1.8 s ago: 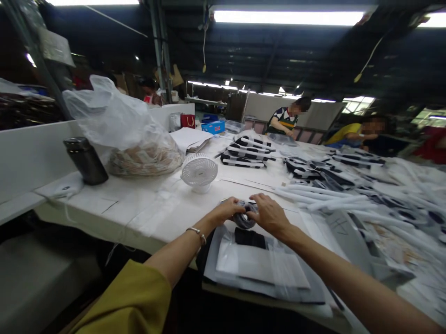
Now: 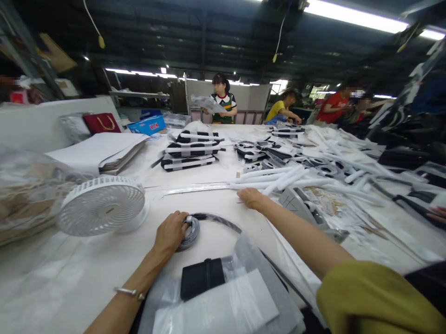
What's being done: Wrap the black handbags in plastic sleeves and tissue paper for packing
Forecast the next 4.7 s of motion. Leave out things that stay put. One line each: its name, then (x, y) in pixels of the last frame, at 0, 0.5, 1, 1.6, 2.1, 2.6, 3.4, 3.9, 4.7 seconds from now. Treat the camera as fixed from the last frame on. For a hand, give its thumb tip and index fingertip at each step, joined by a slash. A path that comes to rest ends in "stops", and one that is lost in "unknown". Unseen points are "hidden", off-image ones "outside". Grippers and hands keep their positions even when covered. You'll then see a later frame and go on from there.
coiled strap in plastic wrap: (187, 231) (189, 233) (183, 237) (185, 237) (185, 238) (186, 234) (187, 241) (188, 242) (192, 240)
white paper strip with brown tab: (233, 188) (223, 197) (190, 233) (190, 226) (186, 222) (181, 218) (189, 218) (188, 217) (192, 224)
left hand: (186, 222)/(188, 217) (185, 226)/(186, 212) (178, 229)/(183, 222) (179, 229)/(182, 222) (179, 228)/(182, 221) (186, 212)/(182, 224) (186, 223)/(180, 227) (189, 220)/(180, 227) (185, 225)/(186, 232)
right hand: (246, 200)/(241, 202) (221, 193)/(226, 194) (191, 242)/(193, 243) (192, 238)/(190, 242) (189, 225)/(183, 224) (187, 225)/(183, 226) (184, 221)/(189, 212) (193, 230)/(187, 226) (193, 229)/(190, 219)

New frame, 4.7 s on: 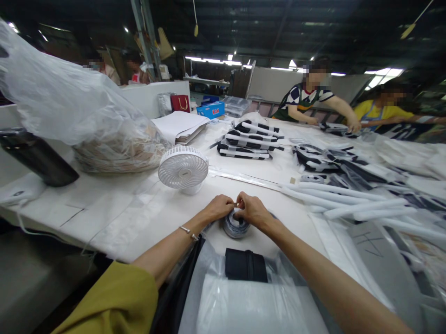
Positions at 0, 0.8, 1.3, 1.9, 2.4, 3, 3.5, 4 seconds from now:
right hand: (238, 214)/(237, 204) (234, 214)/(233, 211) (235, 213)/(236, 209) (236, 211)/(234, 208) (236, 205)/(235, 206) (237, 214)/(234, 217) (239, 214)/(236, 215) (295, 226)/(294, 226)

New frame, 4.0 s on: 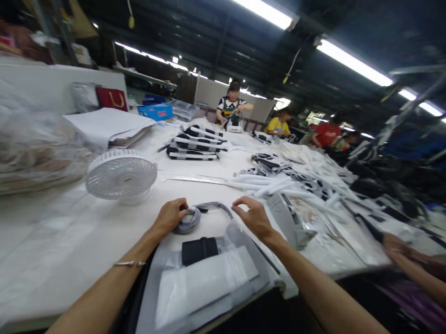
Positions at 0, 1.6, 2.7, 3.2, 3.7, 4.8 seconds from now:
left hand: (189, 210)/(188, 212) (187, 212)/(188, 211) (185, 212)/(188, 211) (185, 212)/(187, 211) (185, 213)/(183, 210) (159, 260)/(148, 270)

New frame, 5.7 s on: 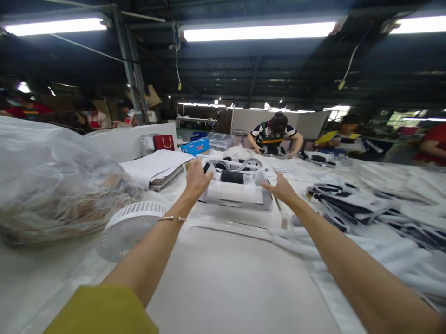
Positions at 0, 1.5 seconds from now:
coiled strap in plastic wrap: (220, 167) (231, 166)
left hand: (211, 176)/(205, 162) (257, 232)/(259, 230)
right hand: (263, 184)/(271, 173) (252, 267)/(250, 255)

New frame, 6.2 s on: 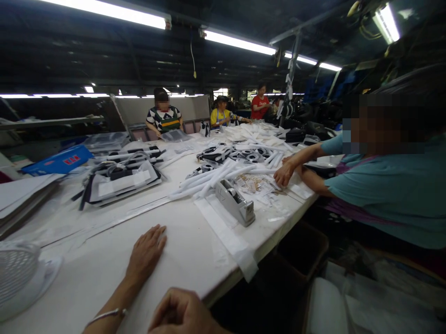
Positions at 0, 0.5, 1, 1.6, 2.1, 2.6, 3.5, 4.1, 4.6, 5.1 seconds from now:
bunch of white foam tubes: (208, 178) (208, 178) (208, 178) (208, 176) (216, 175) (220, 172) stops
white paper strip with brown tab: hidden hidden hidden hidden (178, 187) (183, 186) (185, 177) (248, 181) hidden hidden

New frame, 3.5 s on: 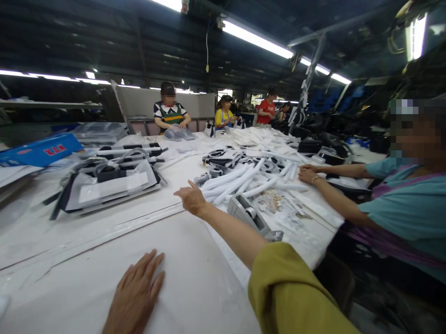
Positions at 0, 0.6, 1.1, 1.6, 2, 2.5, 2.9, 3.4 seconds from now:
white paper strip with brown tab: (192, 187) (274, 201) hidden hidden hidden hidden hidden hidden
bunch of white paper strips with brown tabs: hidden hidden hidden (298, 213) (301, 212) (319, 191) (227, 217) (164, 260)
right hand: (184, 196)/(176, 196) (277, 197)/(267, 193) (300, 209)/(294, 206) (289, 210)/(295, 195) (292, 200)/(295, 205) (322, 187)/(327, 190) (236, 212)/(241, 213) (218, 203)/(218, 202)

